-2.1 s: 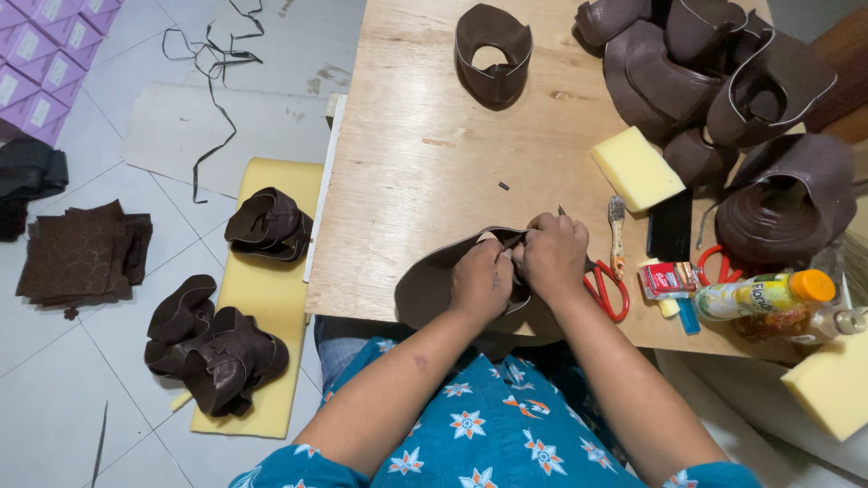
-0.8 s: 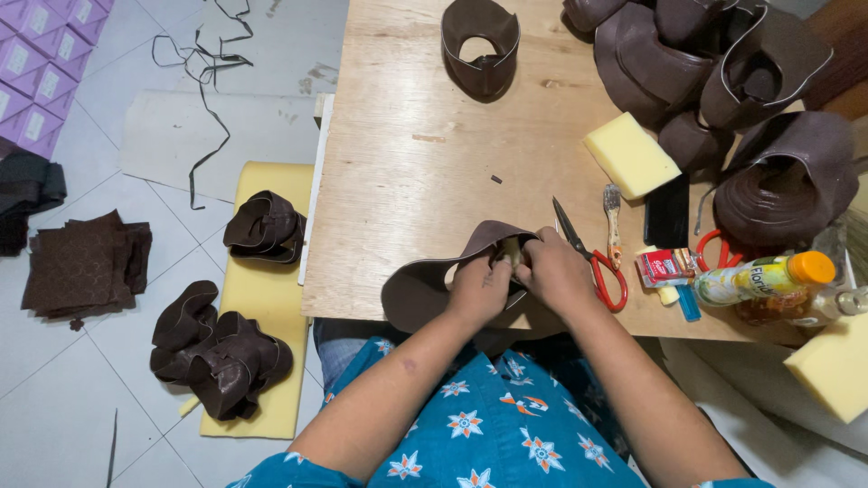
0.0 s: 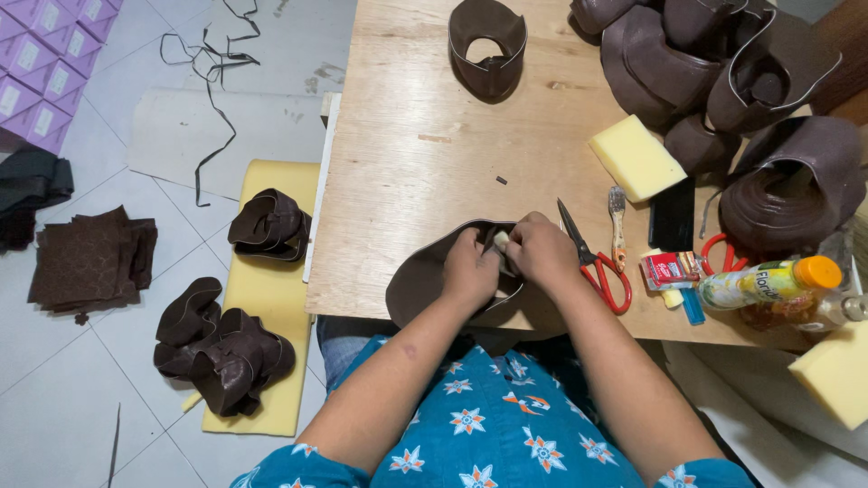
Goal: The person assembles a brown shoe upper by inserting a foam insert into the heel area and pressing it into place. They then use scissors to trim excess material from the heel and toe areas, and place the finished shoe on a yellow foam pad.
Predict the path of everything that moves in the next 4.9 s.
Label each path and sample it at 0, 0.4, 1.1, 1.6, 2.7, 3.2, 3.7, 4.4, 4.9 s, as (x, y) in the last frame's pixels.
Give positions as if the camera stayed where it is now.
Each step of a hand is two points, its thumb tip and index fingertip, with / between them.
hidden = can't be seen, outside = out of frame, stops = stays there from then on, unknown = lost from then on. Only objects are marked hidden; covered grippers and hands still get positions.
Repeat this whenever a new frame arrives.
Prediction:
brown leather shoe upper: (448, 271) (448, 271) (445, 263) (450, 279) (450, 279) (452, 278) (463, 298) stops
small yellow foam insert: (502, 241) (504, 241) (508, 240) (512, 254) hidden hidden (484, 240) hidden hidden
left hand: (493, 252)/(485, 235) (494, 256)/(482, 229) (494, 249)/(484, 228) (498, 266)/(487, 282) (501, 266)/(503, 268) (511, 274)/(510, 269) (455, 248)/(464, 227) (465, 251)/(475, 242) (456, 254)/(462, 240)
right hand: (505, 245)/(515, 244) (501, 240)/(512, 241) (516, 255)/(526, 248) (518, 261)/(527, 257) (512, 254)/(519, 256) (507, 246)/(525, 208) (491, 243)/(494, 212) (485, 244)/(490, 230) (481, 244)/(476, 235)

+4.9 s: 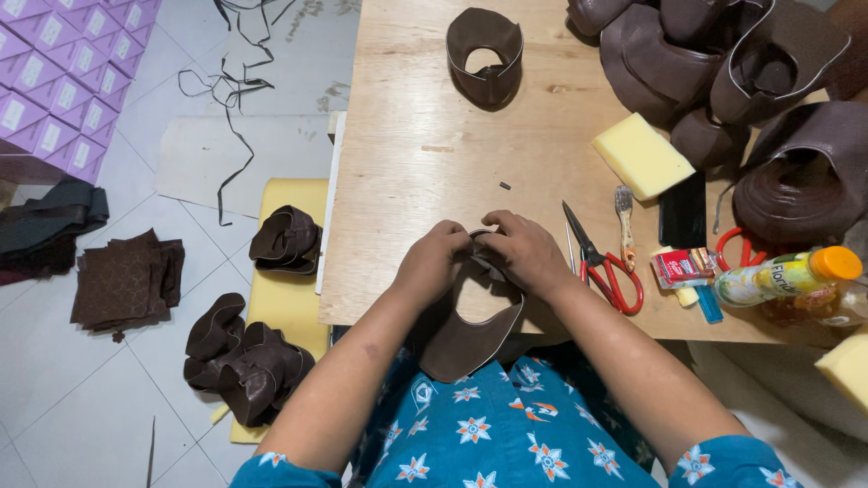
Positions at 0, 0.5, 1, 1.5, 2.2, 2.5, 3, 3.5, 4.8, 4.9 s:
brown leather shoe upper: (472, 309) (477, 314) (485, 304) (487, 302) (490, 304) (496, 293) (496, 299) (496, 304) (516, 275) (517, 278)
small yellow foam insert: hidden hidden (480, 241) (486, 244) (495, 249) (489, 233) (497, 242) hidden hidden hidden
left hand: (464, 260)/(469, 247) (469, 261)/(470, 248) (467, 254)/(462, 245) (471, 248)/(477, 237) (471, 255)/(473, 252) (466, 252)/(466, 242) (483, 232)/(482, 210) (491, 240)/(487, 232) (479, 231)/(477, 240) (483, 233)/(476, 241)
right hand: (489, 250)/(483, 241) (489, 261)/(482, 254) (497, 240)/(492, 233) (493, 242)/(488, 236) (514, 243)/(515, 241) (503, 233)/(503, 228) (516, 264)/(508, 248) (515, 270)/(509, 258) (549, 251)/(542, 210) (551, 252)/(536, 209)

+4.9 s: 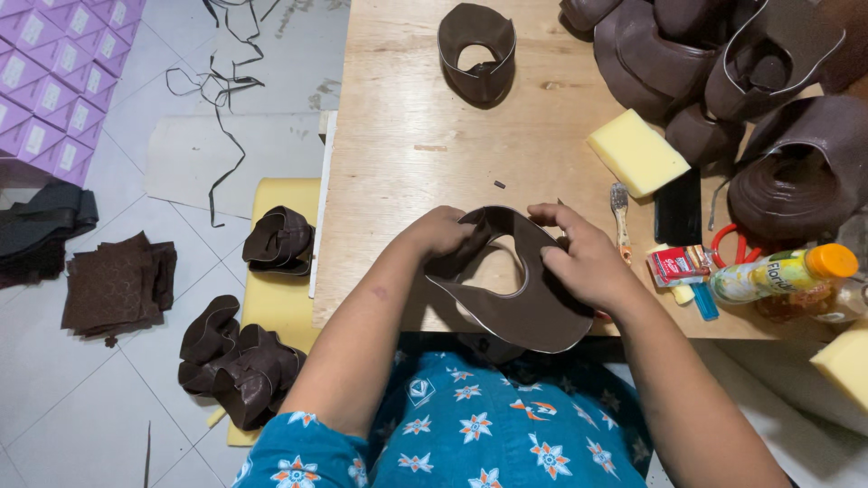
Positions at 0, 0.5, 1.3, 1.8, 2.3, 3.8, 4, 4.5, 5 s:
brown leather shoe upper: (513, 278) (509, 312) (503, 310) (502, 314) (502, 312) (500, 271) (477, 271) (473, 267) (457, 256)
small yellow foam insert: hidden hidden hidden hidden hidden (499, 218) (510, 225) (528, 225) (521, 229)
left hand: (478, 233)/(471, 240) (483, 255)/(485, 242) (476, 250)/(479, 242) (479, 251)/(478, 242) (481, 257)/(470, 242) (513, 249)/(510, 244) (530, 247)/(504, 222) (549, 228)/(497, 201) (517, 237)/(506, 228)
right hand: (547, 252)/(531, 208) (511, 261)/(501, 234) (510, 265)/(498, 256) (505, 269)/(494, 257) (502, 275)/(496, 251) (513, 221)/(515, 202) (519, 232)/(524, 208) (537, 227)/(544, 204) (526, 238)/(532, 211)

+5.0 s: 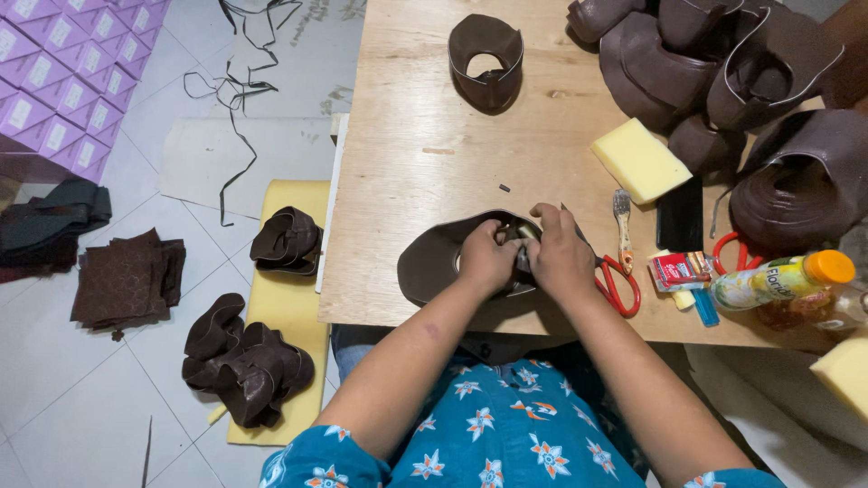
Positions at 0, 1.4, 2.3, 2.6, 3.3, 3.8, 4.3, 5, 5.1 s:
brown leather shoe upper: (461, 258) (467, 261) (519, 295) (502, 305) (488, 304) (489, 304) (490, 305) (515, 307) (514, 307)
left hand: (520, 241)/(510, 233) (524, 254)/(517, 246) (507, 254)/(508, 232) (485, 259)/(488, 238) (485, 242)/(491, 234) (486, 250)/(496, 237) (490, 249)/(494, 239) (486, 255)/(484, 248) (485, 256)/(484, 247)
right hand: (529, 242)/(536, 215) (526, 234)/(523, 221) (531, 238)/(523, 225) (504, 241)/(503, 222) (507, 272)/(506, 244) (506, 258)/(510, 251) (510, 245)/(525, 234) (525, 258)/(516, 239) (516, 262)/(513, 240)

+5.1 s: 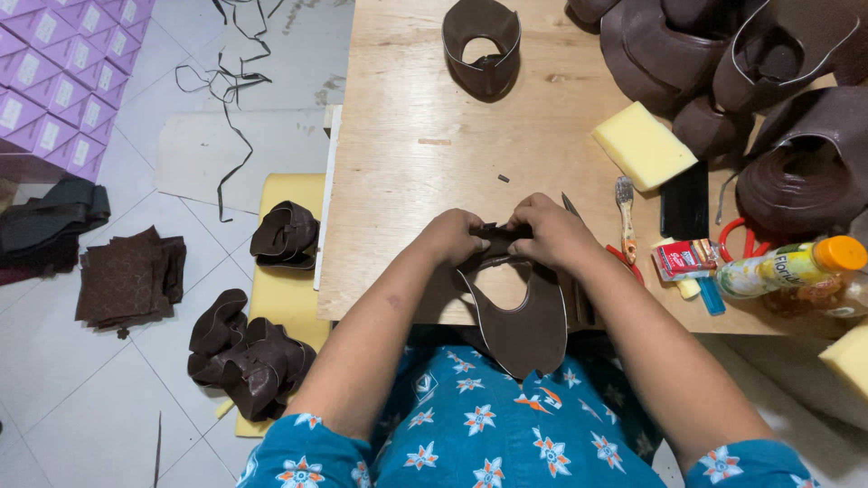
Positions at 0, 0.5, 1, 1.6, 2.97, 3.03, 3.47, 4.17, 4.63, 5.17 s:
brown leather shoe upper: (515, 298) (512, 292) (522, 296) (518, 296) (527, 239) (526, 234) (493, 214) (485, 197) (518, 186) (536, 180)
left hand: (486, 248)/(484, 238) (486, 241)/(487, 233) (496, 242)/(490, 235) (494, 241)/(489, 234) (480, 229)/(478, 225) (478, 228)/(476, 224) (469, 212)/(475, 208) (473, 203)/(479, 191) (490, 213)/(491, 208) (495, 225)/(501, 232)
right hand: (517, 253)/(514, 231) (511, 241)/(498, 230) (535, 251)/(529, 220) (520, 245)/(518, 229) unknown

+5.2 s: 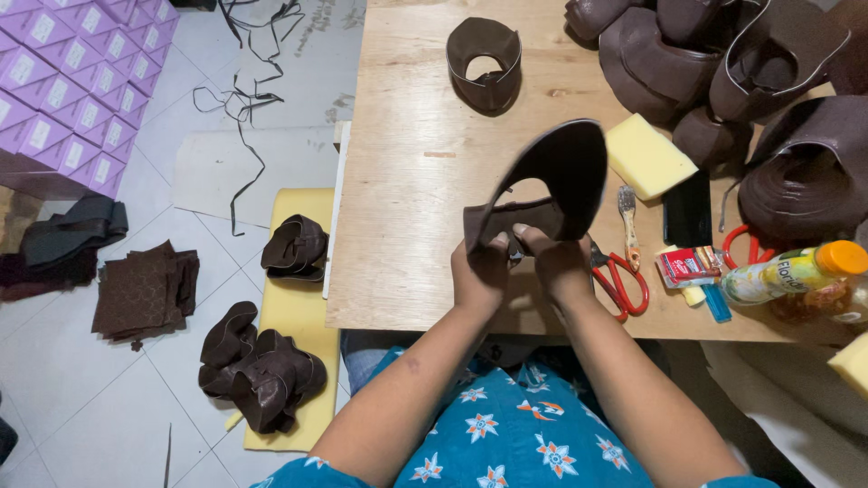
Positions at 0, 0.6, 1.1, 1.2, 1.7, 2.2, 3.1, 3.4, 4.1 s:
brown leather shoe upper: (538, 190) (548, 235) (467, 262) (470, 278) (459, 280) (464, 271) (461, 287) (456, 287) (453, 282)
left hand: (500, 234)/(506, 242) (492, 246)/(499, 221) (485, 254)/(486, 238) (484, 257)/(482, 237) (459, 243)/(473, 238) (415, 234)/(412, 220) (505, 251)/(504, 260) (501, 255)/(499, 264) (505, 269)/(496, 273)
right hand: (521, 227)/(525, 214) (530, 234)/(529, 221) (497, 261)/(496, 250) (492, 260)/(492, 251) (499, 271)/(496, 247) (520, 261)/(522, 247) (523, 252)/(522, 254) (520, 248)/(521, 250) (514, 255)/(521, 253)

